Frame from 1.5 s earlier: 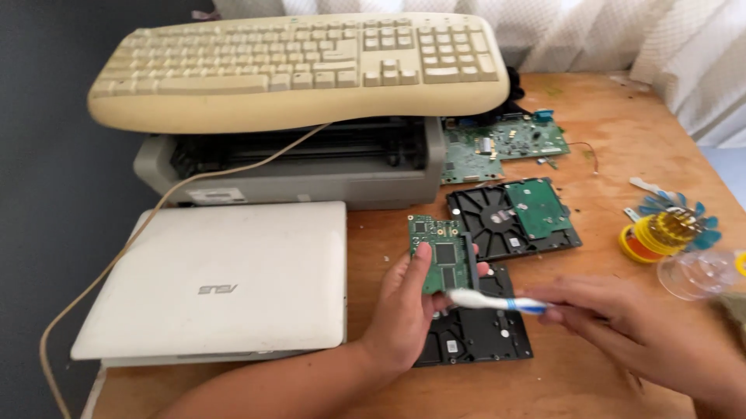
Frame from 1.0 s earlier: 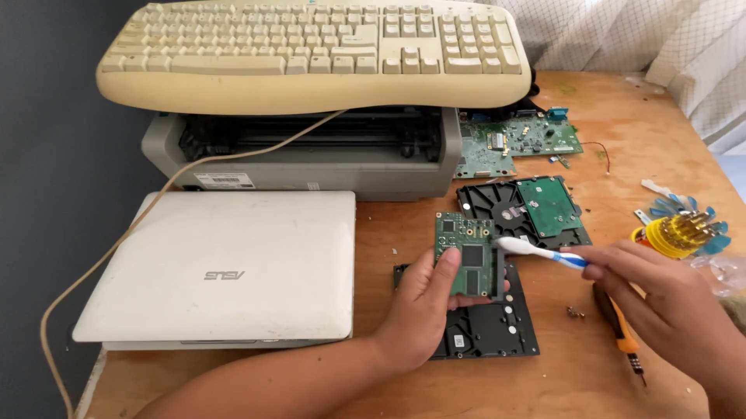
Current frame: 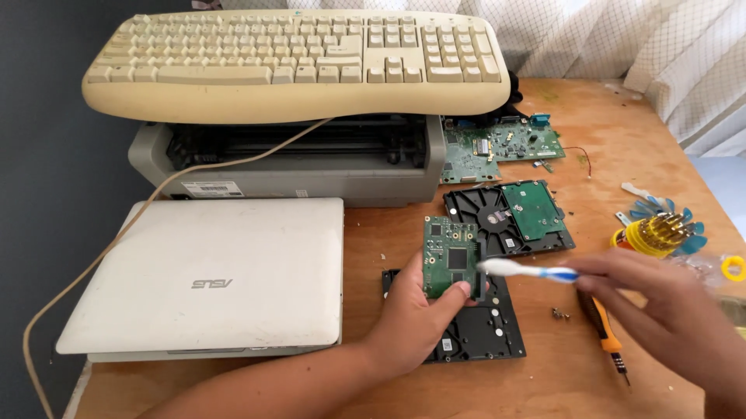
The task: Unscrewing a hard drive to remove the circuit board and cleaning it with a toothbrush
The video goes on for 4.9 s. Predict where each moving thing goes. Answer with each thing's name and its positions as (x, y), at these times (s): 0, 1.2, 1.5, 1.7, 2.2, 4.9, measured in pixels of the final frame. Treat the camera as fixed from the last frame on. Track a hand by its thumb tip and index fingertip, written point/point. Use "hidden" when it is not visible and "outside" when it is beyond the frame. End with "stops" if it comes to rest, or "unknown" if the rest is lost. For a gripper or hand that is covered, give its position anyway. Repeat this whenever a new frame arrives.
small green hard drive circuit board: (453, 257) (479, 252) (480, 255) (479, 259) (495, 272) (451, 239)
white and blue toothbrush: (541, 272) (514, 292) (511, 292) (526, 276) (516, 290) (699, 237)
left hand: (469, 285)/(468, 262) (463, 278)/(481, 236) (465, 279)/(486, 248) (467, 278)/(482, 251) (471, 277)/(485, 271) (441, 258)/(466, 245)
right hand: (588, 277)/(567, 261) (557, 297)/(539, 290) (552, 295)/(537, 283) (556, 284)/(538, 271) (545, 287)/(537, 275) (619, 246)/(603, 258)

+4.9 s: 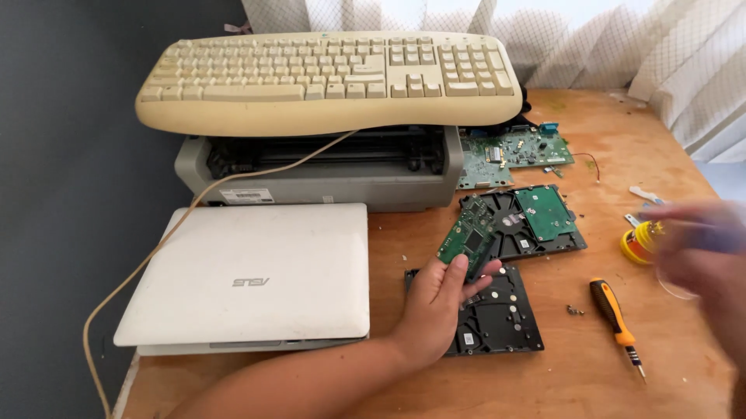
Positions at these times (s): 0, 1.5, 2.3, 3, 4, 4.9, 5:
small green hard drive circuit board: (471, 240) (515, 255) (514, 268) (505, 265) (512, 269) (515, 267) (506, 256)
white and blue toothbrush: (705, 236) (556, 267) (543, 284) (554, 278) (536, 292) (531, 292) (552, 276)
left hand: (463, 257)/(485, 245) (489, 270)/(508, 254) (485, 272)/(508, 274) (483, 272)/(505, 270) (493, 280)/(508, 280) (490, 278)/(509, 273) (485, 273)/(504, 266)
right hand: (630, 246)/(616, 258) (597, 271)/(580, 251) (587, 282)/(568, 260) (592, 282)/(571, 259) (579, 293)/(556, 272) (573, 295)/(548, 273) (584, 288)/(559, 264)

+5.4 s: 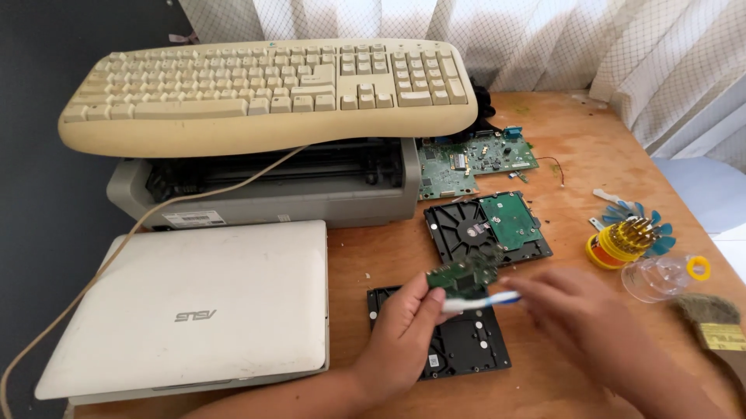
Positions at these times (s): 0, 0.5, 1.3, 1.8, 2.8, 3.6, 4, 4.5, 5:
small green hard drive circuit board: (465, 275) (464, 282) (460, 264) (451, 260) (446, 270) stops
white and blue toothbrush: (490, 301) (534, 289) (547, 240) (470, 289) (518, 254) (474, 282) (472, 285) (474, 287) (480, 282)
left hand: (442, 293)/(463, 291) (441, 289)/(426, 237) (442, 288)/(454, 276) (434, 286)/(442, 261) (443, 294)/(438, 257) (452, 299)/(459, 273) (452, 300)/(458, 270) (453, 301)/(457, 280) (452, 300)/(457, 268)
right hand: (528, 308)/(505, 286) (516, 317)/(534, 265) (561, 282)/(544, 239) (524, 298)/(501, 275) (558, 292)/(545, 255) (509, 332)/(484, 294) (506, 330)/(487, 285) (508, 334)/(486, 291) (515, 326)/(493, 281)

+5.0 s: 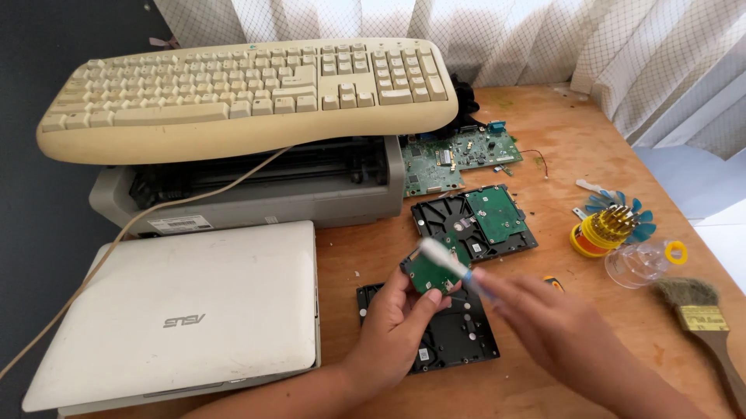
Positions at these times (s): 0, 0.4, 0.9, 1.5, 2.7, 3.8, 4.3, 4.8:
small green hard drive circuit board: (436, 268) (438, 267) (441, 265) (439, 266) (437, 266) (513, 263) (546, 253) (527, 266)
white and blue toothbrush: (465, 275) (471, 280) (463, 300) (492, 258) (473, 274) (572, 262) (607, 249) (574, 266)
right hand: (500, 316)/(478, 274) (504, 315)/(482, 274) (501, 325)/(476, 284) (524, 300)/(503, 257) (520, 300)/(494, 260) (545, 278)/(565, 301) (566, 266)/(585, 293) (550, 280)/(573, 307)

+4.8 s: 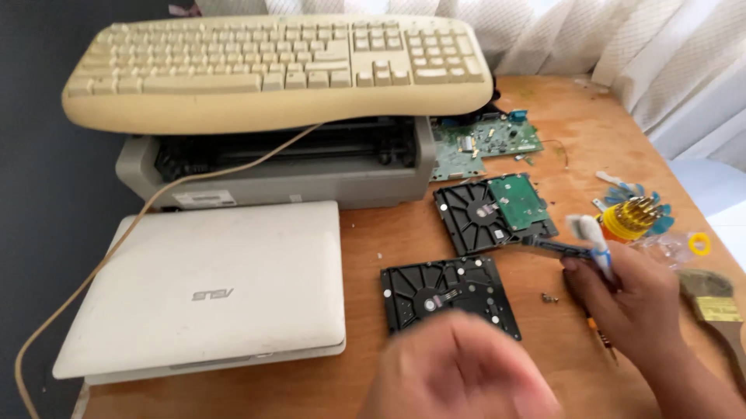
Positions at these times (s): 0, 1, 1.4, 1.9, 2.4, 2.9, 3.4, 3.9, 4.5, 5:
small green hard drive circuit board: (550, 248) (439, 246) (449, 254) (454, 258) (456, 262) (459, 264) (460, 263) (459, 263) (457, 262) (454, 255)
white and blue toothbrush: (598, 249) (513, 280) (527, 261) (529, 279) (539, 256) (528, 265) (533, 262) (527, 279) (541, 252) (522, 300)
right hand: (574, 262)/(595, 289) (562, 287)/(526, 268) (570, 266)/(548, 254) (573, 266)/(556, 256) (571, 259)/(559, 244) (559, 270)/(548, 253) (560, 267)/(550, 248) (560, 274)/(548, 253) (566, 261)/(558, 241) (553, 293)/(540, 265)

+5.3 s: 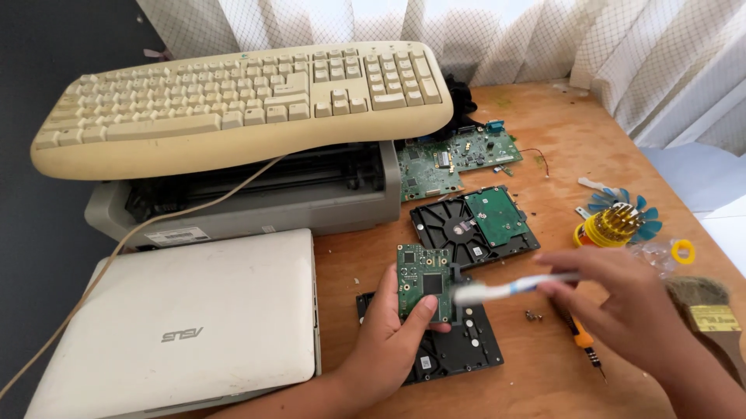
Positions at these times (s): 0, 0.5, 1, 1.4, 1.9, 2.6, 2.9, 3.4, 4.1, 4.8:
small green hard drive circuit board: (428, 284) (428, 284) (455, 311) (468, 337) (495, 319) (442, 271) stops
white and blue toothbrush: (514, 287) (489, 319) (524, 337) (528, 382) (558, 364) (483, 290) (493, 254) (496, 251) (489, 257) (498, 249)
left hand: (432, 296)/(431, 267) (432, 297)/(408, 243) (456, 326)/(419, 245) (464, 330)/(455, 261) (476, 348)/(488, 315) (428, 289)/(442, 271) (425, 287)/(441, 266) stops
right hand: (545, 289)/(534, 262) (525, 314)/(513, 287) (514, 346)/(513, 260) (506, 353)/(486, 307) (518, 331)/(519, 323) (526, 306)/(503, 280) (538, 284)/(523, 268) (539, 283)/(525, 268) (534, 293)/(517, 274) (539, 287)/(522, 265)

